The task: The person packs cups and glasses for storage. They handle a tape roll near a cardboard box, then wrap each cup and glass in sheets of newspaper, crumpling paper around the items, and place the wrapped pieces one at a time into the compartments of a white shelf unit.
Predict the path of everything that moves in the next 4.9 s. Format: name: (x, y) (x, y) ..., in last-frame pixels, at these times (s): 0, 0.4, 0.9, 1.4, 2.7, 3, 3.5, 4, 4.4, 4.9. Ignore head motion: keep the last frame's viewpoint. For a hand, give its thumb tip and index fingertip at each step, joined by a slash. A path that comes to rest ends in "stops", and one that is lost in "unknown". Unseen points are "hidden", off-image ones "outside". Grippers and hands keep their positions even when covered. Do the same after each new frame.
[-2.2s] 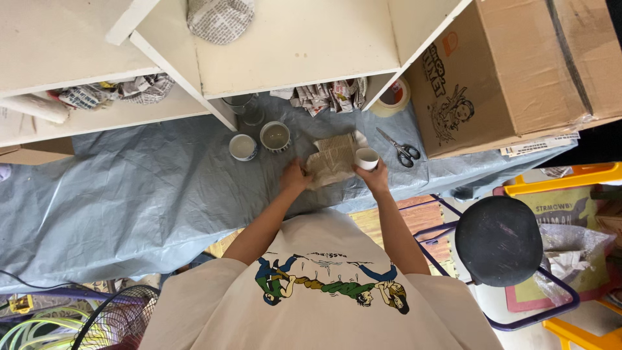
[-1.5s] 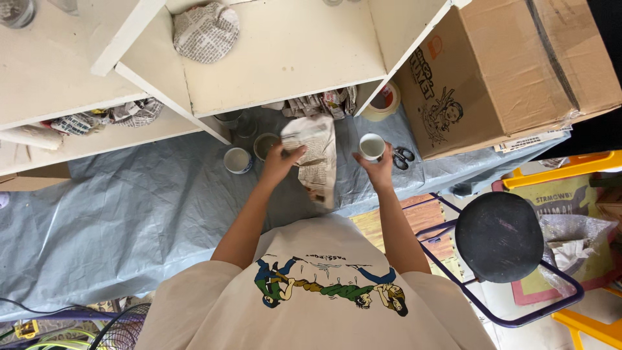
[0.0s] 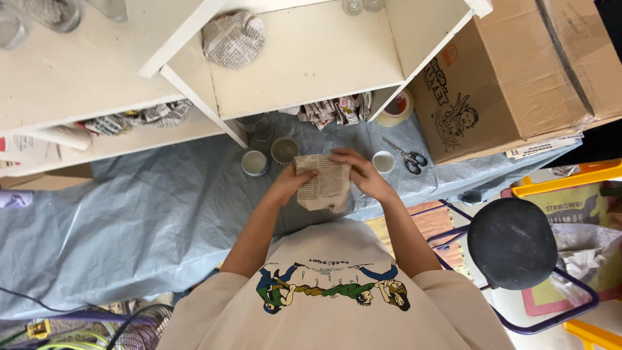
small white cup: (383, 162) (383, 162) (383, 162) hidden (380, 161) (389, 158) (388, 159) (352, 162) hidden hidden
small newspaper sheet: (323, 182) (315, 141) (321, 120) hidden hidden hidden hidden hidden hidden hidden
newspaper sheet with red stripe: (350, 109) (349, 107) (389, 133) (373, 152) (328, 160) (333, 163) (343, 160) (346, 160) (366, 175) (362, 169)
left hand: (315, 170)/(314, 165) (303, 133)/(302, 130) (326, 74)/(313, 73) (351, 151)/(356, 150) (294, 154)/(295, 154) (310, 157)/(314, 154) (336, 168)/(318, 153) (324, 157)/(322, 153) (353, 180)/(357, 177) (353, 168)/(348, 151)
right hand: (349, 167)/(335, 157) (349, 106)/(355, 82) (388, 156)/(391, 150) (381, 172)/(380, 163) (372, 167)/(392, 140) (372, 162)/(396, 141) (378, 164)/(392, 151) (339, 158)/(359, 159) (356, 164)/(348, 159) (361, 167)/(367, 157)

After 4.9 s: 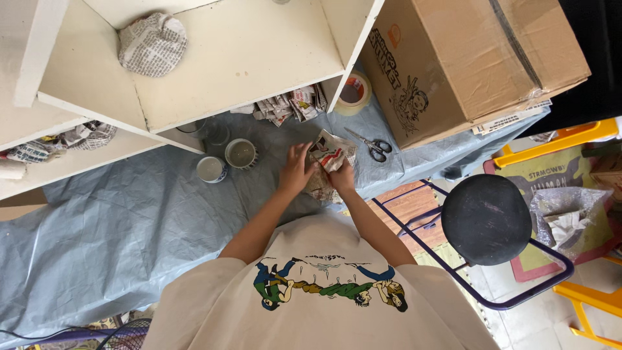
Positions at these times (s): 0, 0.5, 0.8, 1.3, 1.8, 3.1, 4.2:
small white cup: hidden hidden (318, 170) (313, 163) (334, 164) (293, 136) (235, 58)
newspaper sheet with red stripe: (329, 161) (328, 160) (324, 158) (313, 161) (333, 162) (293, 136) (235, 62)
left hand: (319, 162)/(312, 146) (325, 165)/(315, 157) (327, 169)/(315, 158) (326, 159)/(307, 150) (331, 153)/(320, 158) (303, 149)/(292, 140) (217, 57)/(224, 44)
right hand: (329, 160)/(334, 149) (326, 186)/(332, 163) (317, 184)/(323, 154) (321, 178)/(326, 153) (329, 166)/(355, 150) (291, 149)/(293, 124) (241, 84)/(228, 32)

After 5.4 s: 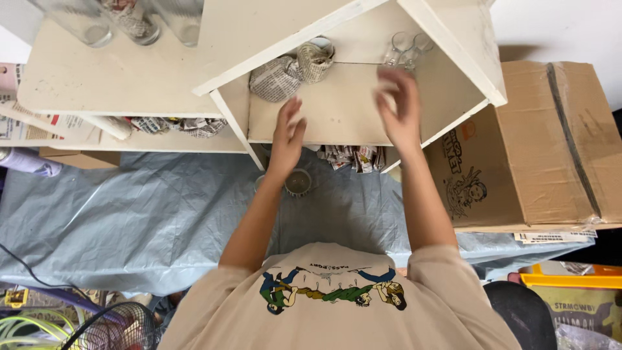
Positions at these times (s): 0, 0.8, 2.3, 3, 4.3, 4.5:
black-and-white newspaper sheet: hidden (320, 150) (352, 197) (386, 183) (361, 206) (361, 206)
left hand: (304, 120)/(298, 102) (313, 202)/(318, 198) (330, 192)/(332, 196) (313, 186)/(322, 189) (284, 189)/(253, 166) (281, 193)/(252, 174)
right hand: (373, 99)/(382, 82) (308, 115)/(314, 107) (373, 210)/(382, 199) (401, 212)/(400, 209) (324, 217)/(337, 187) (329, 216)/(338, 190)

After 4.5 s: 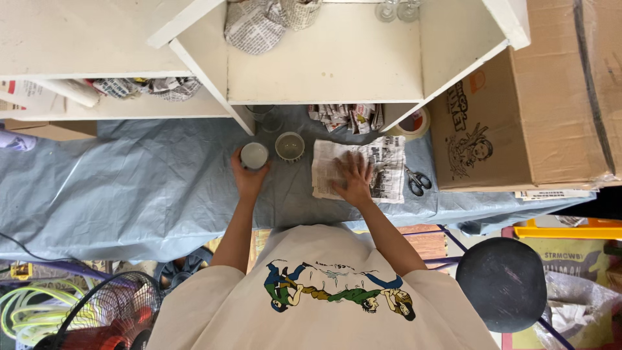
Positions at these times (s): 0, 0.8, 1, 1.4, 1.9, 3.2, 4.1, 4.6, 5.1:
white cup with blue pattern: (254, 157) (357, 179) (355, 174) (358, 169) (358, 169) (358, 169) (358, 169) (358, 169) (350, 161)
left hand: (274, 159)/(242, 140) (334, 184)/(311, 159) (326, 175)/(317, 175) (347, 164)/(351, 166) (352, 184)/(356, 175) (360, 179)/(360, 170) (349, 149)/(333, 131) (330, 161)/(323, 152) (322, 174)/(323, 182)
right hand: (325, 180)/(334, 154) (362, 169)/(359, 166) (361, 167)/(364, 162) (386, 174)/(411, 168) (372, 182)/(368, 176) (367, 185)/(367, 180) (354, 169)/(353, 160) (373, 176)/(393, 159) (339, 171)/(346, 165)

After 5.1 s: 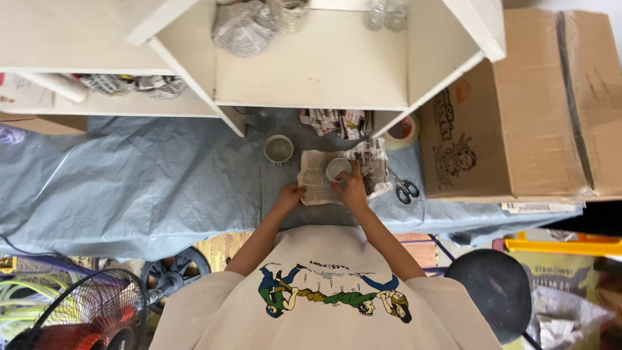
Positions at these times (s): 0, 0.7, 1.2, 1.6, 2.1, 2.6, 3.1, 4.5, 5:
white cup with blue pattern: (338, 170) (295, 125) (295, 132) stops
wide patterned mug: (279, 149) (279, 148) (254, 154) stops
black-and-white newspaper sheet: (340, 173) (327, 188) (327, 188) (327, 188) (327, 180) (314, 171) stops
newspaper sheet with colored print: hidden (352, 120) (353, 120) (352, 127) (358, 155) (338, 175) (340, 174) (333, 194) (331, 199)
left hand: (311, 182)/(312, 189) (280, 146)/(268, 146) (256, 154)/(249, 158) (275, 171)/(278, 195) (302, 172)/(300, 168) (329, 181)/(329, 174) (312, 169)/(319, 167) (309, 196)/(300, 177) (280, 178)/(245, 172)
right hand: (327, 179)/(335, 173) (286, 136)/(286, 102) (340, 123)/(365, 109) (361, 128)/(365, 126) (369, 160)/(370, 156) (356, 185)/(358, 181) (349, 204)/(357, 204) (337, 200)/(346, 184) (314, 202)/(328, 174)

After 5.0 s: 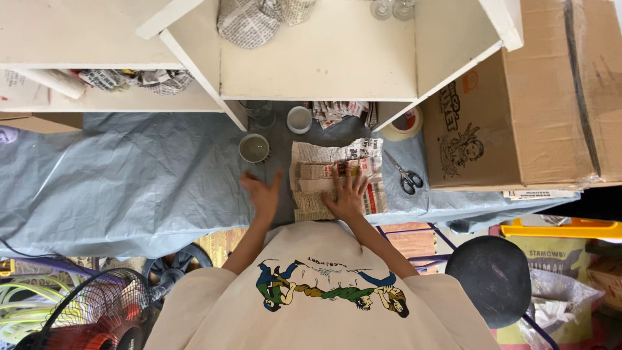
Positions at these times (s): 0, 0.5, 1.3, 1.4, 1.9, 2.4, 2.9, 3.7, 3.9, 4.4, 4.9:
wide patterned mug: (255, 149) (253, 149) (300, 174) (321, 178) (337, 182) (336, 183) (340, 166) (339, 173) (337, 173) (329, 172) (330, 169)
black-and-white newspaper sheet: (335, 152) (335, 152) (335, 152) (335, 152) (342, 155) (334, 159) (344, 149) (332, 155) (329, 154) (323, 158) (317, 156)
newspaper sheet with colored print: (337, 189) (335, 189) (344, 192) (344, 192) (344, 192) (344, 192) (344, 192) (337, 195) (330, 194) (326, 195) (321, 186)
left hand: (283, 168)/(247, 163) (273, 154)/(239, 132) (313, 190)/(290, 160) (331, 195)/(315, 163) (339, 200)/(336, 162) (338, 203)/(337, 165) (346, 184)/(337, 144) (338, 192)/(340, 153) (335, 193)/(338, 153) (316, 178)/(297, 151) (308, 171)/(320, 172)
right hand: (318, 193)/(331, 163) (317, 172)/(329, 152) (316, 116)/(319, 97) (346, 126)/(349, 111) (336, 145)/(333, 129) (330, 137)/(330, 134) (367, 149)/(373, 136) (356, 165)/(358, 162) (349, 169)/(349, 163) (348, 196)/(331, 178) (336, 188)/(335, 180)

